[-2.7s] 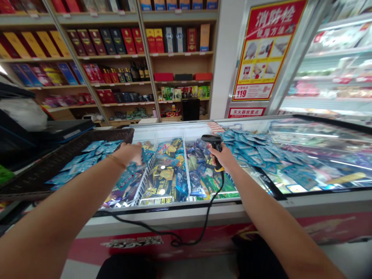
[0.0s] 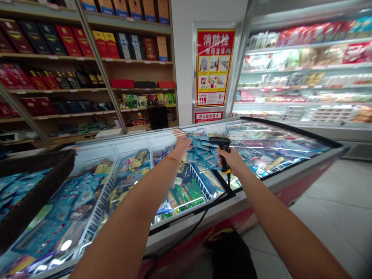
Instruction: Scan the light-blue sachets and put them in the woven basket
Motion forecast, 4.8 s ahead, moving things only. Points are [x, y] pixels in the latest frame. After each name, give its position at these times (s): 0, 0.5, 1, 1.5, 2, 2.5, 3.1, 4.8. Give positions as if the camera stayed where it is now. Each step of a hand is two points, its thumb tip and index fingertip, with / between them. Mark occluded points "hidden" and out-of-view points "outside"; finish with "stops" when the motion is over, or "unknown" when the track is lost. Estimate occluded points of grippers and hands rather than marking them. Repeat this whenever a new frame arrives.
black and yellow barcode scanner: [223, 146] [177, 149] [172, 157] [171, 158] [172, 157] [169, 158] [166, 160] [198, 151]
light-blue sachet: hidden hidden hidden [47, 237] [136, 155] [142, 152] [143, 153] hidden
right hand: [215, 149]/[219, 151] [169, 153]/[175, 154] [165, 162]/[170, 162] [163, 163]/[169, 162] [166, 162]/[171, 162] [163, 165]/[168, 163] [161, 169]/[167, 167] [191, 155]/[196, 155]

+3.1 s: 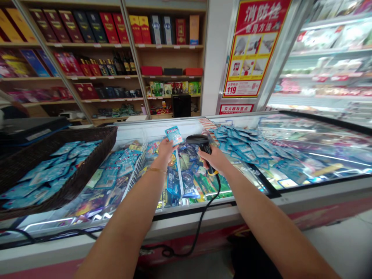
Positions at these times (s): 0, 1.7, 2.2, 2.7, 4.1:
black and yellow barcode scanner: [202, 144] [240, 138] [209, 139] [212, 141] [205, 146]
left hand: [176, 140]/[174, 140] [190, 136]/[185, 129] unknown
right hand: [196, 153]/[201, 152] [231, 142]/[236, 143] [201, 142]/[207, 143] [204, 144]/[210, 145] [199, 154]/[205, 154]

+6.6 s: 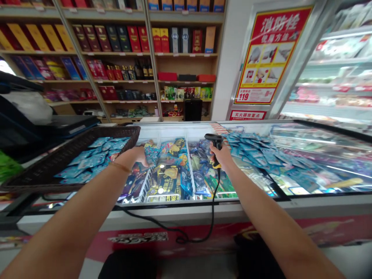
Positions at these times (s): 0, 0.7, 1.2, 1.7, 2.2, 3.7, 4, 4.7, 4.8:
black and yellow barcode scanner: [216, 143] [218, 147] [212, 148] [207, 152] [211, 149] [271, 134] [289, 133] [219, 138] [217, 143]
light-blue sachet: [151, 156] [186, 143] [183, 144] [183, 143] hidden [217, 132] [243, 129] hidden hidden
left hand: [153, 153]/[145, 147] [185, 150]/[183, 144] [183, 147]/[180, 144] [182, 149]/[179, 144] unknown
right hand: [208, 146]/[212, 147] [210, 150]/[215, 151] [207, 155]/[211, 155] [204, 160]/[207, 159] [205, 157]/[209, 157] [260, 138]/[264, 139] [276, 137]/[281, 139] [211, 142]/[216, 144] [209, 146]/[214, 147]

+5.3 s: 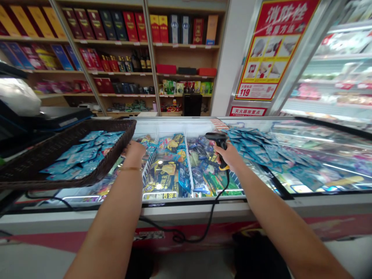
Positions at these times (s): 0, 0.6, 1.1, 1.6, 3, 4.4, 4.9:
black and yellow barcode scanner: [219, 142] [219, 143] [218, 143] [216, 143] [277, 130] [218, 140] [218, 141]
light-blue sachet: hidden [162, 130] [185, 149] [180, 139] hidden hidden hidden
left hand: [142, 148]/[134, 144] [157, 132]/[160, 131] [186, 150]/[181, 144] [177, 142]/[174, 141] unknown
right hand: [211, 146]/[217, 148] [212, 147]/[217, 148] [211, 148]/[216, 148] [209, 149]/[214, 149] [265, 135]/[270, 137] [210, 144]/[216, 145] [210, 145]/[216, 146]

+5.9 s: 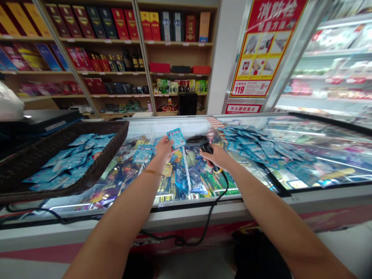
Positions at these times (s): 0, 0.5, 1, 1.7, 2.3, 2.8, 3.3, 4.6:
black and yellow barcode scanner: [202, 144] [202, 144] [217, 139] [292, 129] [220, 132] [208, 141] [210, 139] [207, 141]
light-blue sachet: [176, 138] [174, 138] [181, 140] [245, 125] hidden hidden hidden hidden
light-blue sachet: [143, 153] [143, 153] [143, 153] [143, 153] [143, 153] [151, 146] [160, 138] [175, 140]
left hand: [176, 139]/[173, 136] [175, 139]/[171, 137] [180, 144]/[178, 137] [245, 125]/[238, 119] [163, 148]/[158, 142] [147, 150]/[135, 147] [164, 139]/[155, 129] [176, 136]/[169, 135]
right hand: [200, 154]/[204, 153] [200, 154]/[203, 153] [211, 145]/[216, 145] [279, 132]/[284, 134] [213, 135]/[218, 137] [202, 146]/[206, 147] [205, 144]/[209, 145] [202, 147]/[206, 148]

